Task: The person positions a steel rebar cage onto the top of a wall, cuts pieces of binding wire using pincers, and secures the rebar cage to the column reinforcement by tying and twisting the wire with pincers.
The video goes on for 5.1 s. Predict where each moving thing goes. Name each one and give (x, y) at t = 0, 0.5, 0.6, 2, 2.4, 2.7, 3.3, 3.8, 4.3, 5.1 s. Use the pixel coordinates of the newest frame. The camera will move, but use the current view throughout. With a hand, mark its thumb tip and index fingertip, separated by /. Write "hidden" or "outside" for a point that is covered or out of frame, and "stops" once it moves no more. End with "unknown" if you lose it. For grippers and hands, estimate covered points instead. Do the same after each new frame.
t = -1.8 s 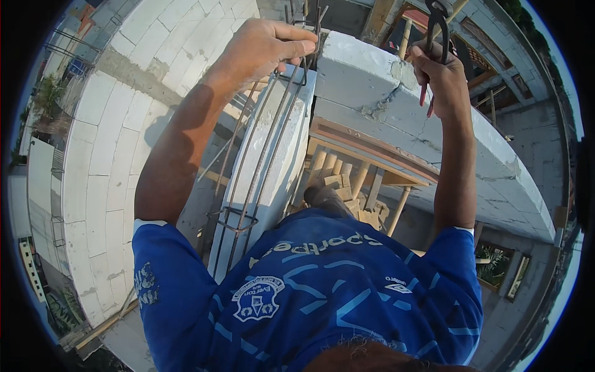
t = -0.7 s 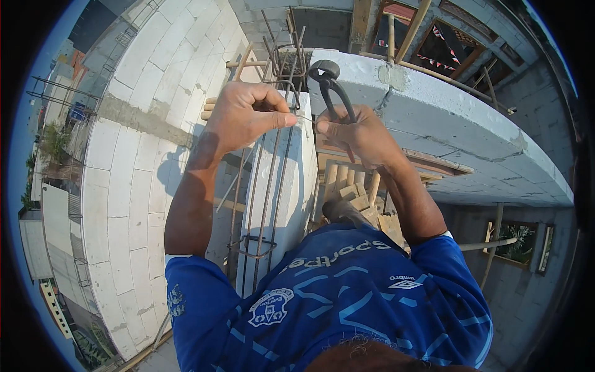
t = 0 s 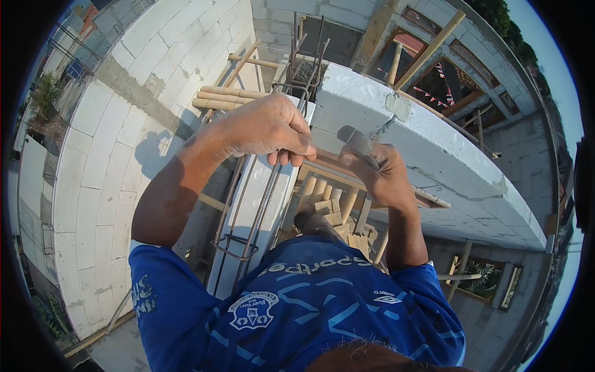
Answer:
pincers with red handles: (363, 153) (361, 164) (372, 145) (422, 100) (429, 64) (396, 92) (405, 89) (398, 100) (398, 89) (398, 89)
steel rebar cage: (253, 181) (253, 181) (253, 181) (265, 151) (261, 151) (257, 154) (257, 148) (261, 150) (268, 150) (267, 152)
piece of thin binding wire: (327, 155) (338, 163) (337, 141) hidden hidden hidden (368, 94) (364, 104) hidden hidden
left hand: (306, 147)/(308, 152) (316, 162)/(314, 153) (313, 139)/(314, 127) (329, 25)/(292, 29) (314, 22)/(287, 29) (305, 21)/(287, 29) (304, 23)/(285, 31) (298, 25)/(287, 31) (304, 29)/(294, 34) (299, 14)/(297, 27)
right hand: (347, 160)/(346, 159) (361, 164)/(357, 155) (367, 155)/(364, 146) (411, 102)/(412, 99) (411, 73)/(411, 75) (385, 93)/(382, 86) (378, 95)/(390, 93) (379, 108)/(392, 93) (382, 72)/(387, 66) (317, 10)/(310, 18)

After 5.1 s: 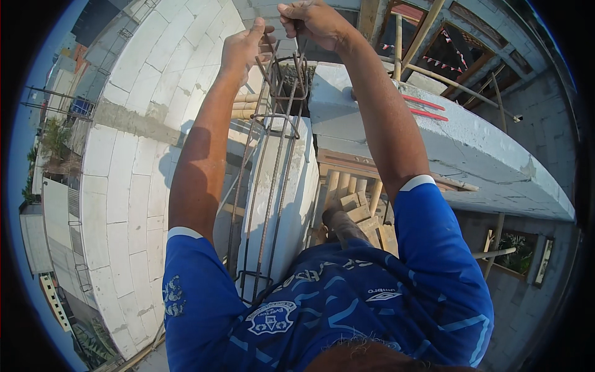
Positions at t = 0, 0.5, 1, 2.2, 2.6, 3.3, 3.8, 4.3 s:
left hand: (264, 19)/(269, 32) (266, 19)/(271, 39) (299, 52)/(270, 58) (306, 56)/(288, 62) (310, 55)/(291, 60) (275, 51)/(272, 41) (281, 59)/(280, 38) (282, 61)/(280, 37)
right hand: (282, 9)/(280, 19) (288, 6)/(289, 20) (290, 13)/(288, 20) (302, 21)/(298, 19) (297, 20)/(295, 17) (302, 24)/(300, 20) (298, 46)/(303, 45) (299, 42)/(296, 42)

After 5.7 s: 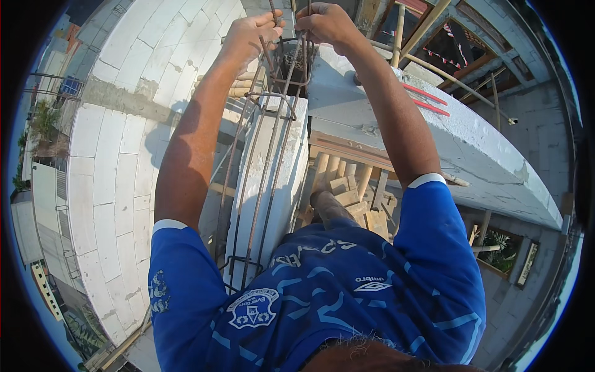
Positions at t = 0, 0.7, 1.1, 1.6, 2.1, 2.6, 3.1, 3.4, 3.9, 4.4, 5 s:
pincers with red handles: (407, 93) (407, 93) (407, 93) (407, 93) (407, 93) (407, 93) (407, 93) (407, 96) (410, 88) (394, 67) (413, 92)
piece of thin binding wire: hidden hidden hidden hidden hidden hidden hidden hidden (423, 105) (426, 94) (497, 135)
left hand: (280, 29)/(279, 14) (275, 28)/(275, 15) (275, 27)/(273, 14) (238, 22)/(238, 16) (236, 24)/(241, 9) (376, 72)/(374, 44) (403, 101)/(407, 90) (399, 92)/(405, 82) (389, 74)/(391, 74) (392, 57)/(390, 53) (400, 81)/(403, 79)
right hand: (303, 23)/(304, 23) (334, 16)/(338, 13) (426, 51)/(427, 47) (447, 79)/(445, 73) (405, 100)/(408, 74) (417, 83)/(418, 69) (425, 116)/(427, 87) (441, 115)/(454, 105) (440, 114)/(440, 111) (445, 110)/(444, 107) (493, 153)/(490, 143)

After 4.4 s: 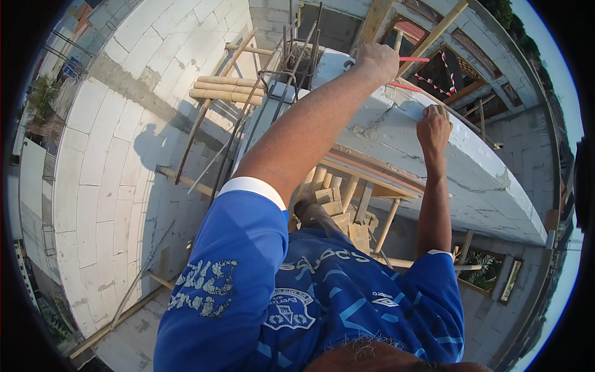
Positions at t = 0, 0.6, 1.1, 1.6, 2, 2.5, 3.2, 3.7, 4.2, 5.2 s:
pincers with red handles: (389, 71) (402, 93) (402, 95) (395, 75) stops
steel rebar cage: (244, 139) (244, 139) (244, 139) (244, 139) (244, 139) (244, 139) (244, 139) (244, 139) (257, 138) (254, 141)
piece of thin binding wire: (415, 100) (478, 133) (459, 105) (468, 84) (443, 42) (436, 64) (378, 23) (338, 4) (326, 4) (320, 6)
left hand: (387, 65)/(385, 63) (392, 86)/(395, 85) (391, 97)/(398, 89) (423, 19)/(432, 15) outside (300, 25)/(304, 19) (315, 15)/(318, 10) (332, 7)/(333, 3) outside (309, 14)/(305, 14)
right hand: (431, 115)/(431, 113) (475, 149)/(472, 141) (449, 147)/(443, 138) (469, 110)/(470, 100) (452, 69)/(452, 57) (431, 63)/(431, 50) (354, 9)/(350, 6) (358, 18)/(356, 17) (367, 21)/(362, 19) (328, 14)/(320, 13)

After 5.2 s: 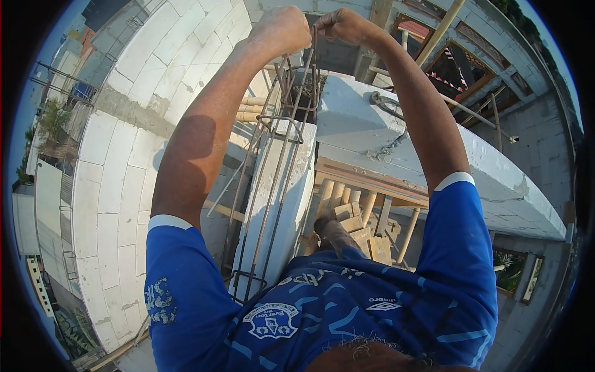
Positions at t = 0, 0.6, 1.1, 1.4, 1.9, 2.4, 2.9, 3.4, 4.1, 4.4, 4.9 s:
piece of thin binding wire: (313, 26) (306, 48) hidden hidden hidden hidden hidden hidden (333, 32) (338, 54) (312, 61)
left hand: (302, 39)/(297, 39) (290, 45)/(284, 44) (288, 45)/(281, 44) (289, 45)/(281, 45) (291, 52)/(283, 52) (289, 50)/(287, 51) (290, 50)/(282, 53) (290, 39)/(289, 38) (324, 43)/(324, 44) (326, 46)/(322, 47) (295, 44)/(292, 49)
right hand: (324, 34)/(315, 33) (321, 53)/(313, 51) (321, 51)/(316, 48) (322, 49)/(319, 47) (322, 50)/(321, 48) (324, 55)/(321, 53) (317, 50)/(317, 52) (352, 39)/(352, 45) (349, 58)/(347, 49) (354, 68)/(349, 65) (333, 70)/(335, 69)

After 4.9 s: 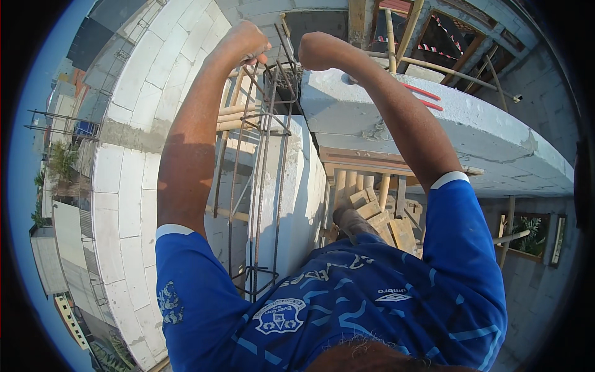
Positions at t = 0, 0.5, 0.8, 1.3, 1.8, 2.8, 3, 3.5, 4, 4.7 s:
piece of thin binding wire: (286, 56) (280, 46) (281, 48) (284, 47) (290, 48) (282, 43) (279, 43) hidden hidden hidden
left hand: (266, 44)/(265, 50) (274, 44)/(272, 51) (275, 38)/(272, 43) (272, 41)/(268, 47) (277, 37)/(275, 46) (279, 40)/(274, 47) (279, 40)/(276, 48) (276, 43)/(275, 49) stops
right hand: (310, 60)/(312, 58) (295, 49)/(294, 49) (295, 50)/(294, 49) (305, 45)/(303, 45) (313, 41)/(313, 42) (273, 28)/(274, 29) (264, 27)/(264, 29) (247, 27)/(247, 29) (267, 36)/(267, 38) (289, 52)/(286, 53)

